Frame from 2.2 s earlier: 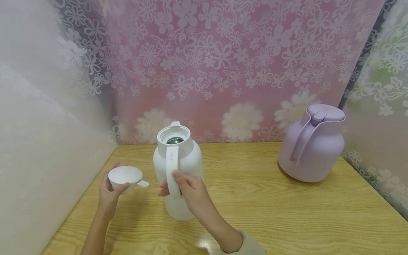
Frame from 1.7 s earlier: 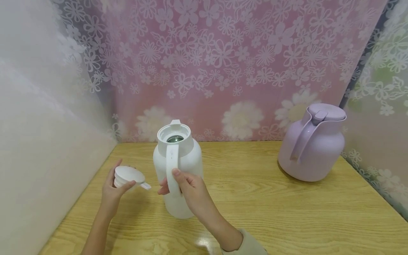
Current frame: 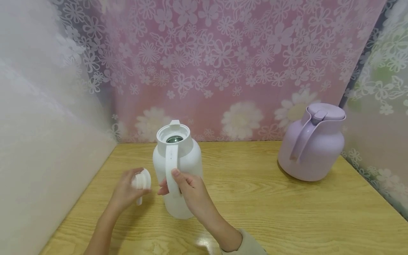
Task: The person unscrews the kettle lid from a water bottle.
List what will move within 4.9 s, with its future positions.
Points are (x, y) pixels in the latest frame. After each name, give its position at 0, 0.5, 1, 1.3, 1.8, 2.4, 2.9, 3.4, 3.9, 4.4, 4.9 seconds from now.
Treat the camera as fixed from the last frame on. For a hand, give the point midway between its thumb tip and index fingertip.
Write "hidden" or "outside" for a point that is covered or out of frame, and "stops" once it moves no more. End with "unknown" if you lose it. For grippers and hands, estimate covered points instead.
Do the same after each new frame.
white kettle lid: (142, 181) (150, 188) (153, 191) (154, 191) (154, 188) (156, 188) (150, 190) stops
left hand: (151, 179) (158, 187) (162, 192) (162, 191) (164, 187) (164, 181) (161, 178) (155, 170) (138, 154) (173, 146) (239, 158)
right hand: (172, 177) (172, 177) (172, 178) (172, 177) (172, 177) (172, 177) (172, 176) (185, 171) (227, 164) (282, 158) (324, 155)

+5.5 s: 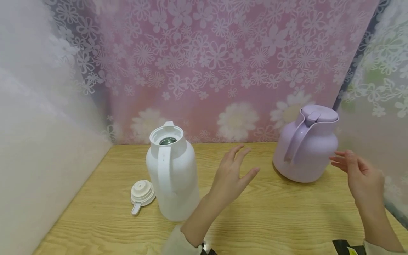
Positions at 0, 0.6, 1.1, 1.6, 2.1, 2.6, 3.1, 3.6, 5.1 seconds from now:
purple thermos kettle: (305, 147) (305, 147) (305, 147) (307, 146) (307, 146) (307, 145) (307, 146) (310, 148) (282, 163)
purple kettle lid: (319, 113) (319, 113) (319, 113) (319, 113) (319, 113) (320, 113) (319, 113) (324, 115) (292, 124)
left hand: (259, 158) (273, 138) (284, 135) (287, 140) (287, 140) (288, 141) (289, 142) (291, 145) (266, 166)
right hand: (341, 152) (335, 147) (331, 146) (329, 147) (329, 150) (326, 152) (328, 153) (332, 156) (309, 172)

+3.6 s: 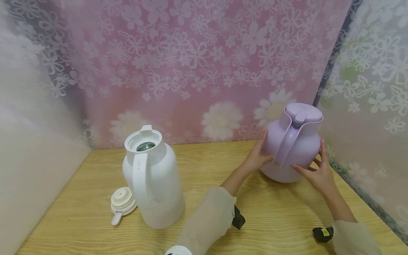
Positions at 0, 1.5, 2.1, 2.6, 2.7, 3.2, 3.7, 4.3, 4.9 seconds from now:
purple thermos kettle: (291, 147) (264, 163) (251, 174) stops
purple kettle lid: (303, 113) (272, 124) (255, 138) stops
left hand: (274, 143) (249, 167) (240, 181) (241, 183) (241, 184) (242, 184) (244, 184) (241, 182) (235, 174)
right hand: (312, 153) (291, 170) (279, 178) (278, 179) (278, 179) (279, 179) (279, 179) (281, 177) (288, 173)

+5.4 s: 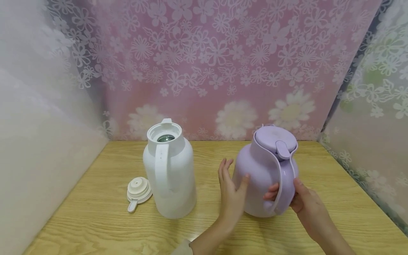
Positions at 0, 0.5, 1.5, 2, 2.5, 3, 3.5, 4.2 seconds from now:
left hand: (245, 165) (259, 146) (291, 149) (291, 148) (291, 148) (291, 148) (291, 149) (295, 149)

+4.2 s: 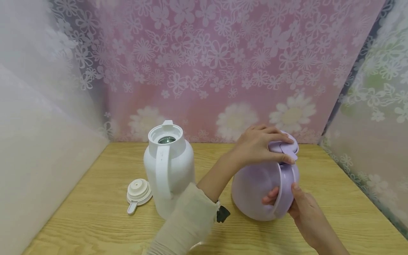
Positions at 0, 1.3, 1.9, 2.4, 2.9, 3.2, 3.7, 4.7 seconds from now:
left hand: (296, 152) (287, 145) (289, 144) (292, 143) (293, 141) (291, 142) (285, 145) (295, 144)

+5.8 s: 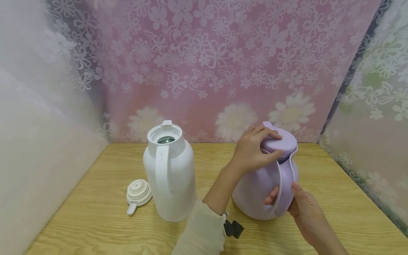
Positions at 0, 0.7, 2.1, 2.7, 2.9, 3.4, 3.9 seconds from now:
left hand: (285, 145) (292, 144) (287, 144) (279, 145) (282, 146) (271, 137) (272, 140)

